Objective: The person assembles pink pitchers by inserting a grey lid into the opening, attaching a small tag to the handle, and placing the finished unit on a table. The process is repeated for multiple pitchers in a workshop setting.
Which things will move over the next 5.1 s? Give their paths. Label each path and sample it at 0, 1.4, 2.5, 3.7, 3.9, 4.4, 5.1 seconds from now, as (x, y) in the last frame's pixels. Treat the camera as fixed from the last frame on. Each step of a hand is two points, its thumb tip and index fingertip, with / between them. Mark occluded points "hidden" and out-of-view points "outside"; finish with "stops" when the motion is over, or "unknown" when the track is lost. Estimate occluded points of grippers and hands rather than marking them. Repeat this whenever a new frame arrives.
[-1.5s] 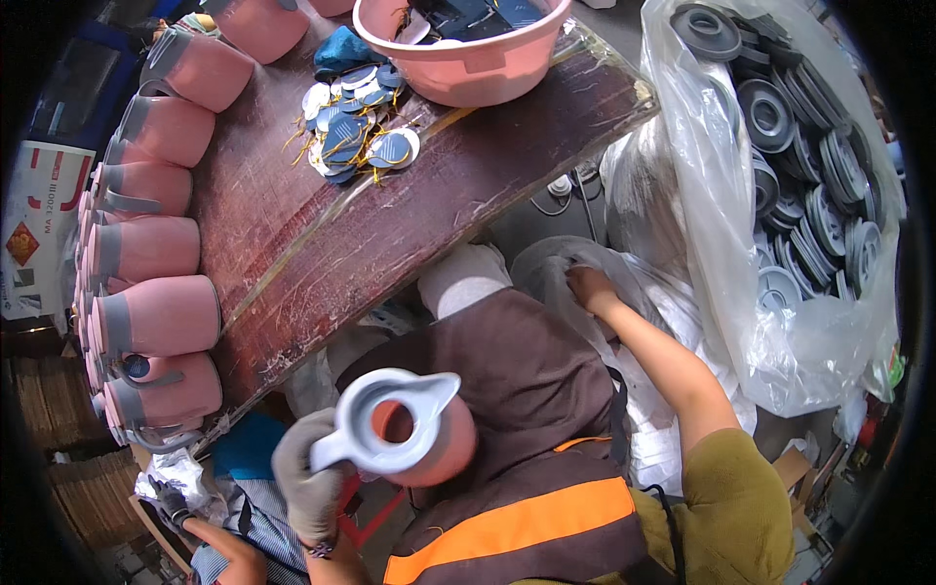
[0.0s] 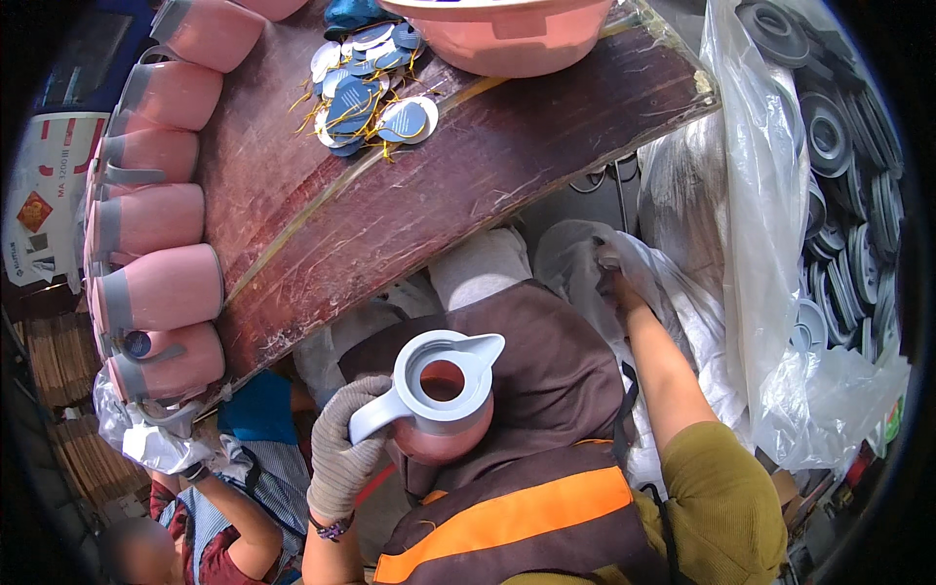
pink pitcher with grey handle: (439, 402) (409, 446) (407, 449) (388, 471) (390, 464) (378, 439) (378, 426)
pink lid with grey lever: hidden (448, 449) (421, 480) (419, 462) (411, 430) (329, 358) (330, 342)
left hand: (388, 428)/(386, 395) (399, 428)/(387, 405) (400, 384)/(373, 351) (378, 472)/(387, 456) (397, 489)/(408, 468) (378, 441)/(402, 429) (378, 414)/(399, 399)
right hand: (603, 274)/(606, 273) (466, 486)/(404, 437) (441, 495)/(396, 484) (446, 511)/(390, 436) (429, 487)/(392, 395) (427, 130)/(424, 100) (451, 44)/(451, 29)

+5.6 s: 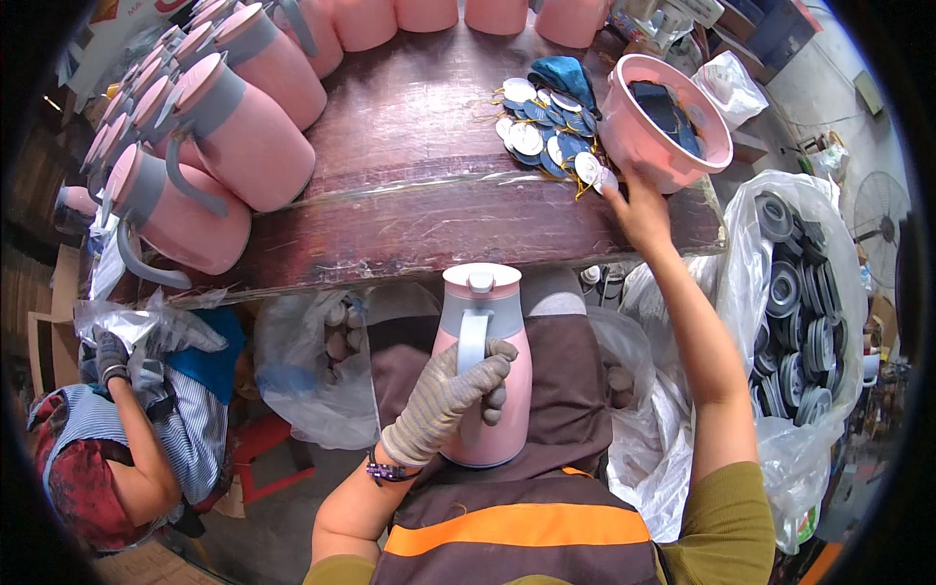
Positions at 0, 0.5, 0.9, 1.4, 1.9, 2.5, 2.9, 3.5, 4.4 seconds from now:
pink pitcher with grey handle: (481, 373) (483, 372) (485, 373) (488, 381) (489, 372) (225, 215) (233, 219) (199, 201) (184, 199)
pink lid with grey lever: (481, 278) (478, 277) (488, 281) (502, 284) (497, 290) (177, 144) (173, 172) (143, 161) (123, 162)
round blue tag with gold string: (607, 183) (581, 253) (441, 353) (500, 312) (557, 270) (201, 209) (193, 228) (146, 211) (120, 208)
pink pitcher with grey handle: (426, 13) (426, 13) (426, 13) (426, 13) (426, 13) (426, 13) (426, 13) (426, 13) (361, 148)
left hand: (503, 361)/(509, 355) (457, 345)/(481, 343) (448, 352)/(452, 344) (474, 355)/(468, 330) (496, 405)/(498, 395) (296, 286)/(283, 263) (285, 299)/(271, 296) (284, 241)/(253, 215) (300, 234)/(312, 219)
right hand: (608, 188)/(620, 171) (611, 247)/(606, 245) (559, 321)/(539, 309) (492, 351)/(470, 311) (563, 270)/(562, 262) (548, 327)/(533, 319) (538, 319)/(526, 315) (506, 214)/(498, 210) (490, 223)/(489, 219)

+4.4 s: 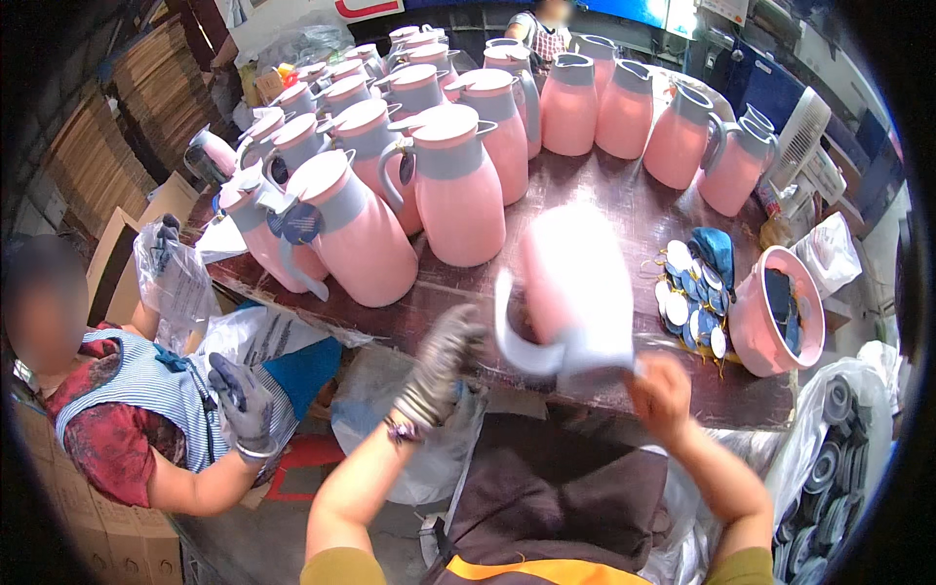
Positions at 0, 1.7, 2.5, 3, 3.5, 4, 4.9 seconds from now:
pink pitcher with grey handle: (579, 300) (595, 499) (597, 507) (573, 513) (571, 518) (599, 522) (604, 514)
round grey base cap: hidden hidden (665, 470) (626, 506) (624, 516) (649, 509) hidden
left hand: (474, 331)/(484, 318) (579, 499)/(573, 490) (574, 510)/(567, 501) (549, 487)/(540, 478) (540, 506)/(535, 495) (551, 559)/(554, 538) (570, 526)/(595, 498)

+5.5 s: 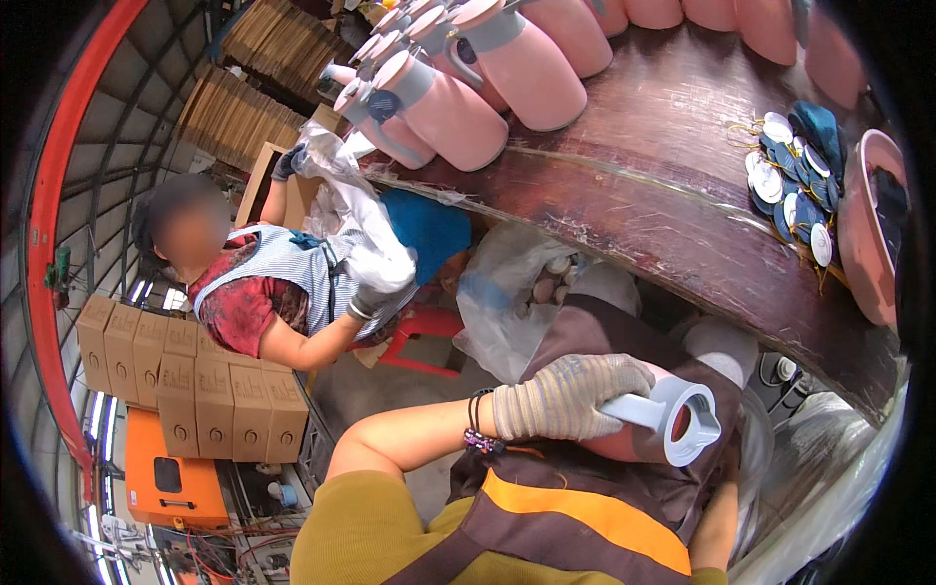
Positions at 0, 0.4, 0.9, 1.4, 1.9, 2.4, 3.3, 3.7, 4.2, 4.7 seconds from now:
pink pitcher with grey handle: (651, 417) (638, 412) (657, 394) (580, 374) (574, 373) (559, 379) (543, 383) (569, 349) (608, 339) (616, 352)
pink lid with grey lever: hidden hidden (770, 431) (576, 359) (617, 346) (473, 325) (529, 400) (576, 298) (634, 268) (656, 288)
round blue tag with gold string: hidden hidden hidden hidden hidden hidden hidden hidden (811, 231) (773, 271)
left hand: (613, 422)/(647, 391) (618, 417)/(648, 388) (611, 403)/(640, 376) (601, 436)/(629, 403) (610, 516)/(635, 484) (580, 397)/(604, 376) (617, 369)/(624, 364) (590, 444)/(596, 426) (623, 389)/(636, 401) (620, 373)/(633, 369)
right hand: (726, 432)/(739, 428) (723, 435)/(736, 431) (756, 487)/(782, 449) (630, 452)/(693, 386) (682, 388)/(718, 351) (619, 484)/(655, 393) (538, 515)/(529, 446) (636, 438)/(674, 353) (825, 255)/(834, 244) (640, 391)/(648, 390)

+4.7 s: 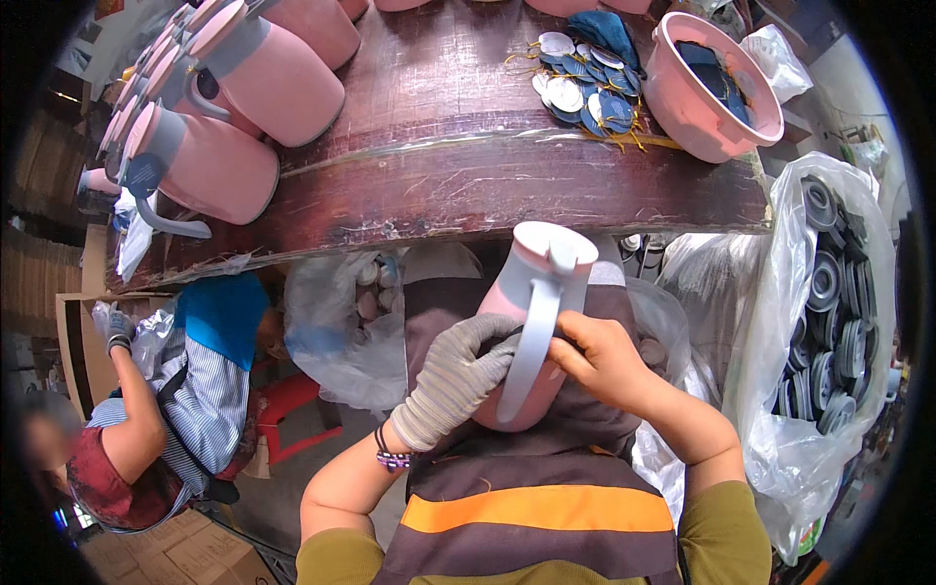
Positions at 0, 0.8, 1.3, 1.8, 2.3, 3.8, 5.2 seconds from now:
pink pitcher with grey handle: (526, 333) (541, 331) (532, 346) (215, 224) (189, 154) (197, 191) (197, 191)
pink lid with grey lever: (556, 246) (590, 244) (583, 273) (47, 231) (141, 129) (117, 168) (117, 168)
round blue tag with gold string: (612, 155) (548, 330) (688, 239) (209, 280) hidden hidden (148, 203)
pink pitcher with grey handle: hidden hidden hidden outside outside (625, 287) (563, 369)
round grey base cap: hidden hidden hidden hidden hidden (826, 287) (606, 329)
left hand: (515, 344)/(523, 332) (520, 346)/(522, 314) (523, 417)/(521, 398) (364, 322)/(363, 294) (235, 188)/(235, 186) (478, 337)/(465, 341) (525, 400)/(515, 398)
right hand: (544, 346)/(548, 340) (565, 357)/(575, 289) (685, 243)/(685, 230) (614, 311)/(602, 301) (584, 185)/(574, 175) (805, 304)/(813, 295) (611, 390)/(605, 361)

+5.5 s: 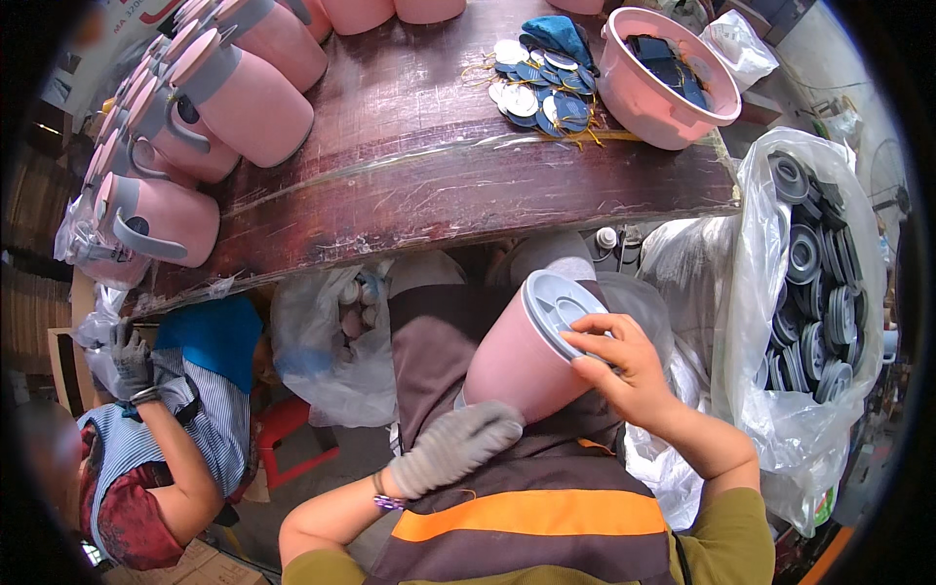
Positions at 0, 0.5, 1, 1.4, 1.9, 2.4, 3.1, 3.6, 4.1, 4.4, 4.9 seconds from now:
pink pitcher with grey handle: (526, 358) (507, 366) (521, 356) (604, 317) (587, 324) (570, 335) (508, 367) (482, 382) (496, 363) (485, 394) (478, 339)
round grey base cap: (570, 317) (584, 373) hidden hidden hidden hidden hidden hidden hidden hidden hidden
pink lid with grey lever: hidden hidden hidden hidden hidden (595, 307) (572, 337) (561, 357) (569, 326) (558, 396) (469, 249)
left hand: (515, 433)/(508, 420) (453, 417)/(456, 408) (388, 381)/(368, 335) (467, 378)/(474, 349) (498, 371)/(496, 340) (539, 383)/(524, 355) (518, 404)/(525, 364) (471, 368)/(478, 334) (485, 342)/(487, 309) (496, 367)/(505, 346) (526, 359)/(538, 352)
right hand: (580, 370)/(565, 347) (589, 402)/(576, 352) (622, 308)/(612, 314) (613, 368)/(622, 332) (617, 365)/(626, 346) (630, 335)/(642, 312) (562, 363)/(552, 310) (602, 389)/(573, 322) (590, 401)/(592, 322) (569, 459)/(536, 391) (532, 169)/(534, 139)

